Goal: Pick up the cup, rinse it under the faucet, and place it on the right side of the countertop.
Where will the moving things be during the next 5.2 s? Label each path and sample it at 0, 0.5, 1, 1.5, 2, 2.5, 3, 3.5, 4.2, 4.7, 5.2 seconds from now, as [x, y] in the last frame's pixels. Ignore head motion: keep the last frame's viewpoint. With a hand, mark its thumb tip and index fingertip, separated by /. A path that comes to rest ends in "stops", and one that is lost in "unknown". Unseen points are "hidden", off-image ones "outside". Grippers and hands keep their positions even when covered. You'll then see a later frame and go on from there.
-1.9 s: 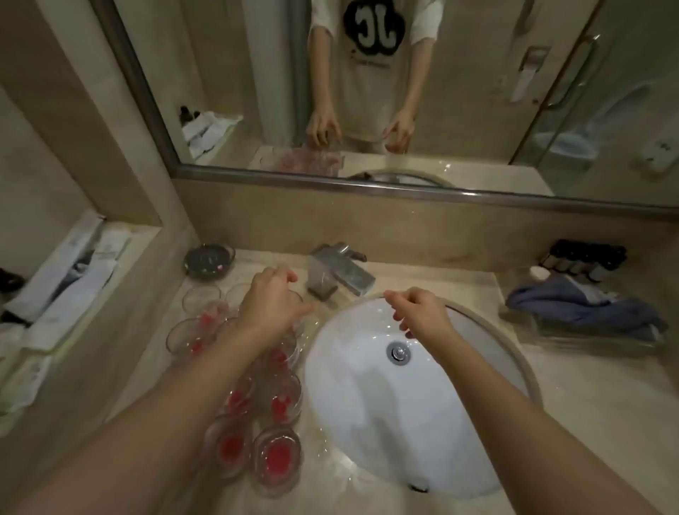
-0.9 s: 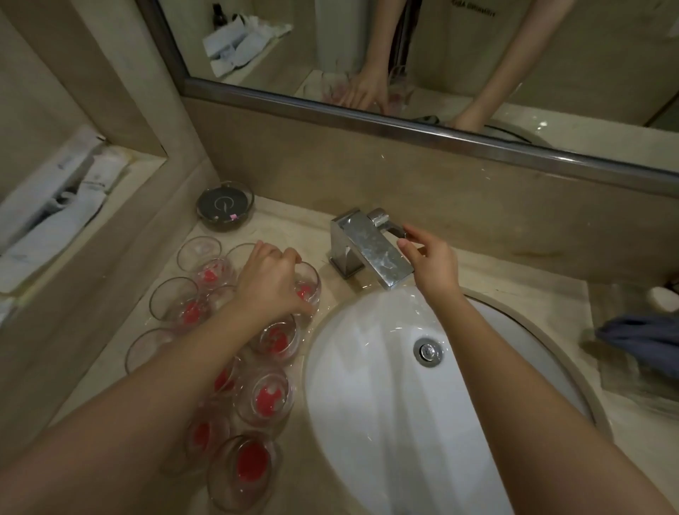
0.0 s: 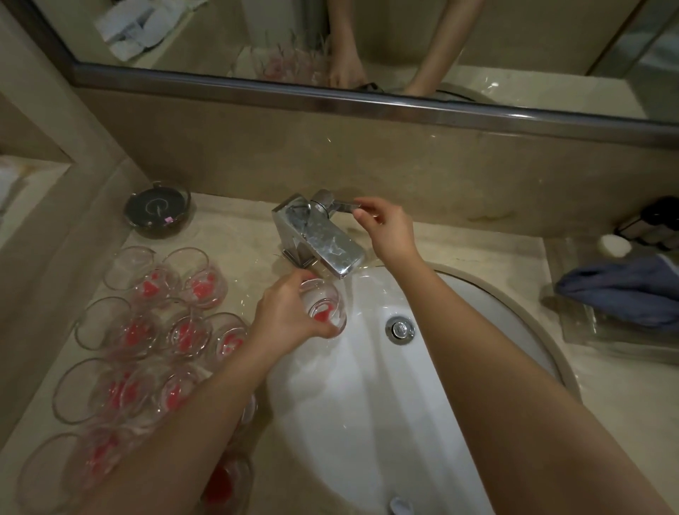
clear glass cup: [321, 306] [356, 304] [363, 305] [366, 305] [364, 302] [368, 299] [370, 299] [376, 300] [369, 304] [361, 305] [356, 307]
left hand: [340, 330]/[318, 280] [367, 322]/[346, 276] [370, 300]/[372, 304] [373, 297]/[387, 294] [369, 293]/[376, 292] [374, 288]/[382, 290] [376, 285]/[377, 286] [382, 289]/[383, 289] [373, 293]/[378, 295] [364, 284]/[363, 276] [363, 276]/[357, 280]
right hand: [355, 212]/[355, 204] [385, 287]/[352, 312] [379, 300]/[376, 297] [381, 295]/[373, 295] [373, 297]/[368, 292] [381, 281]/[367, 303] [377, 305]/[380, 287] [392, 277]/[375, 305] [383, 290]/[370, 307] [377, 296]/[365, 305] [365, 280]/[349, 305]

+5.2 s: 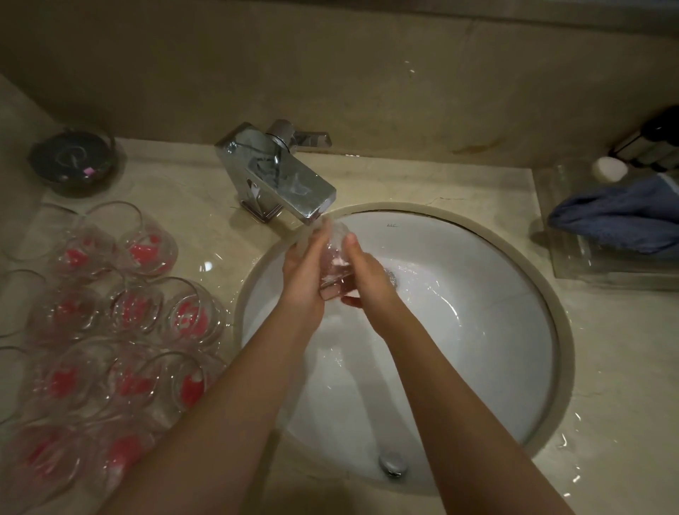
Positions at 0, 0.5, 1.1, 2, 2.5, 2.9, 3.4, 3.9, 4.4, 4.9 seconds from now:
clear glass cup: [332, 260] [333, 255] [325, 262] [330, 261] [331, 264] [332, 273] [341, 284] [385, 352] outside outside
left hand: [337, 222]/[331, 230] [330, 213]/[330, 220] [321, 225]/[320, 221] [324, 233]/[350, 241] [355, 265]/[337, 246] [352, 271]/[337, 254] [351, 261]/[345, 267] [386, 280]/[389, 326] [585, 436]/[549, 333] outside
right hand: [339, 227]/[324, 259] [337, 219]/[336, 244] [327, 224]/[327, 248] [336, 231]/[327, 253] [367, 219]/[352, 222] [322, 139]/[330, 127] [355, 196]/[360, 179] [391, 282]/[383, 308] [566, 397]/[567, 338] outside

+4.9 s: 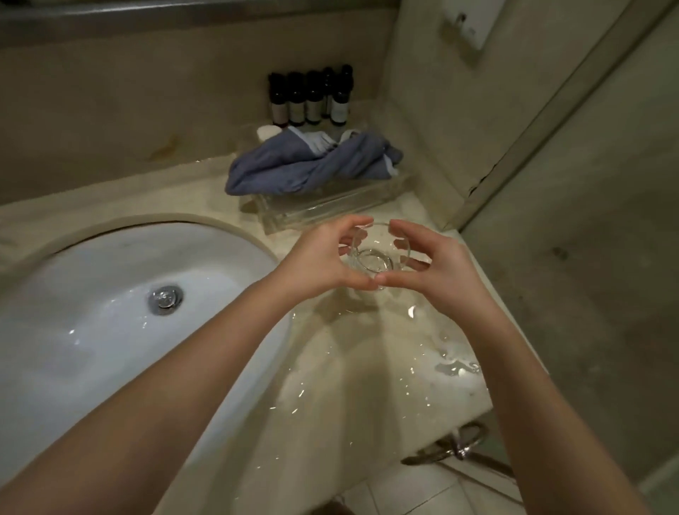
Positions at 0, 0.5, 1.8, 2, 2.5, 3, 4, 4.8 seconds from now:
clear glass cup: [377, 253] [422, 200] [280, 254] hidden hidden hidden hidden hidden
left hand: [379, 288]/[375, 222] [399, 239]/[389, 183] outside outside outside outside outside outside
right hand: [372, 280]/[387, 221] [395, 229]/[404, 188] outside outside outside outside outside outside

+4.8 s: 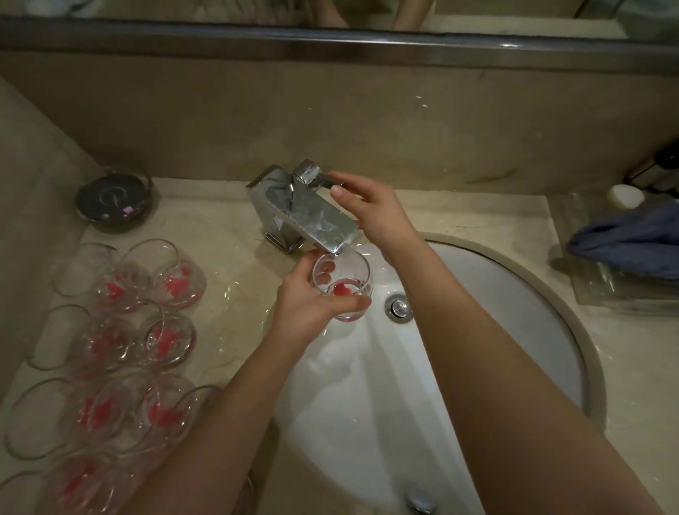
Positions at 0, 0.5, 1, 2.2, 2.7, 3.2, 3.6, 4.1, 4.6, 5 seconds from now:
clear glass cup: [343, 284] [341, 274] [349, 279] [367, 287] [375, 281] [376, 276] [371, 280] [368, 280] [364, 279] [361, 280]
left hand: [373, 299]/[342, 257] [362, 295]/[341, 252] [372, 295]/[346, 244] [367, 273]/[377, 274] [367, 263]/[378, 265] [367, 259]/[382, 258] [365, 264]/[371, 260] [369, 265]/[377, 263] [369, 277]/[376, 272] [361, 252]/[355, 240]
right hand: [332, 190]/[330, 175] [339, 177]/[331, 167] [366, 242]/[345, 264] [383, 277]/[371, 273] [392, 252]/[372, 275] [393, 247]/[371, 274] [385, 253]/[368, 283] [371, 270]/[365, 269] [367, 274]/[365, 260] [379, 261]/[356, 288]

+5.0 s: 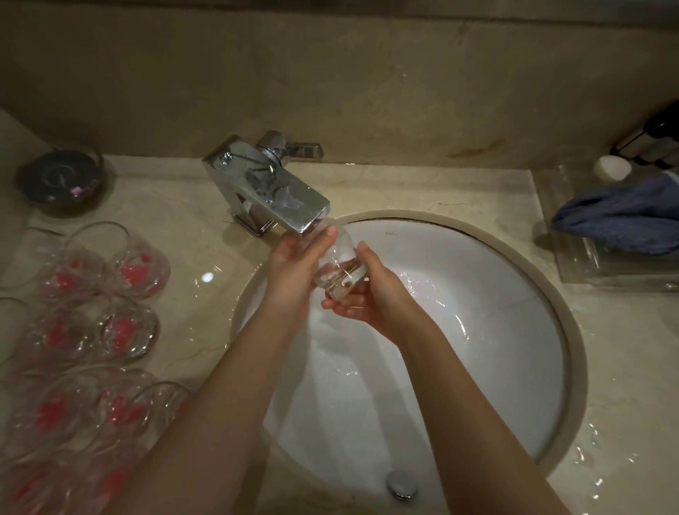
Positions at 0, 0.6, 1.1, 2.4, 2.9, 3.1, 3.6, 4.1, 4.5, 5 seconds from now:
clear glass cup: [334, 261] [329, 266] [326, 275] [323, 273] [324, 275] [321, 275] [321, 287] [338, 299] [396, 351] [613, 424]
left hand: [335, 231]/[328, 219] [318, 225]/[311, 216] [323, 234]/[319, 226] [325, 239]/[326, 224] [332, 257]/[327, 246] [343, 259]/[323, 245] [348, 268]/[318, 249] [356, 277]/[330, 260] [382, 285]/[406, 320] [598, 357]/[527, 332]
right hand: [355, 240]/[332, 270] [344, 231]/[315, 250] [336, 232]/[319, 262] [332, 229]/[295, 264] [347, 243]/[318, 276] [346, 238]/[333, 270] [330, 153]/[332, 143] [330, 164]/[319, 154] [379, 286]/[382, 312] [558, 334]/[529, 325]

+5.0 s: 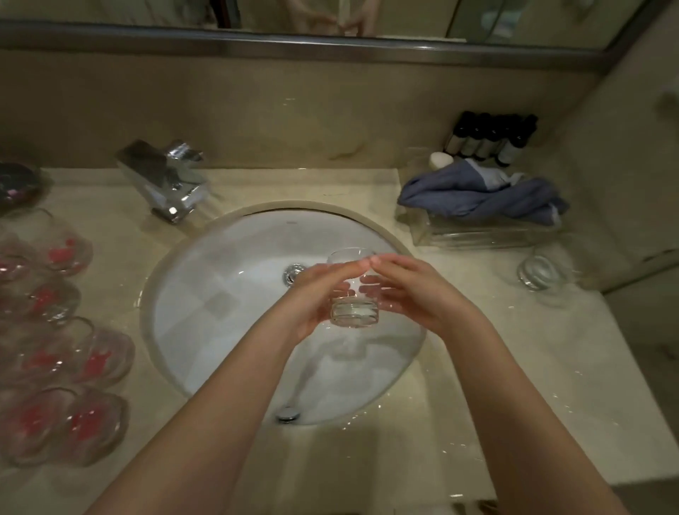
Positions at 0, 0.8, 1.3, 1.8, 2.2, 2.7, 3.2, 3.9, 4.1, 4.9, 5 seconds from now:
clear glass cup: [353, 289] [493, 264] [494, 258] [506, 259] [504, 265] [502, 272] stops
clear glass cup: [90, 354] [90, 354] [90, 354] [90, 354] [90, 354] [90, 354] [90, 354] [93, 343] [108, 329] [206, 254] [210, 251]
left hand: [378, 267]/[360, 270] [524, 290]/[500, 235] [529, 283]/[500, 231] [540, 285]/[510, 233] [501, 279]/[479, 230] [265, 284]/[254, 242] [125, 320]/[118, 282] [111, 369]/[120, 300] [127, 341]/[135, 289] [223, 265]/[204, 229] [227, 261]/[205, 225]
right hand: [366, 261]/[360, 264] [544, 243]/[550, 239] [538, 245]/[547, 254] [553, 246]/[556, 255] [494, 252]/[494, 233] [291, 272]/[287, 241] [137, 314]/[135, 277] [135, 324]/[139, 291] [157, 313]/[161, 284] [231, 170]/[228, 170] [208, 160]/[210, 158]

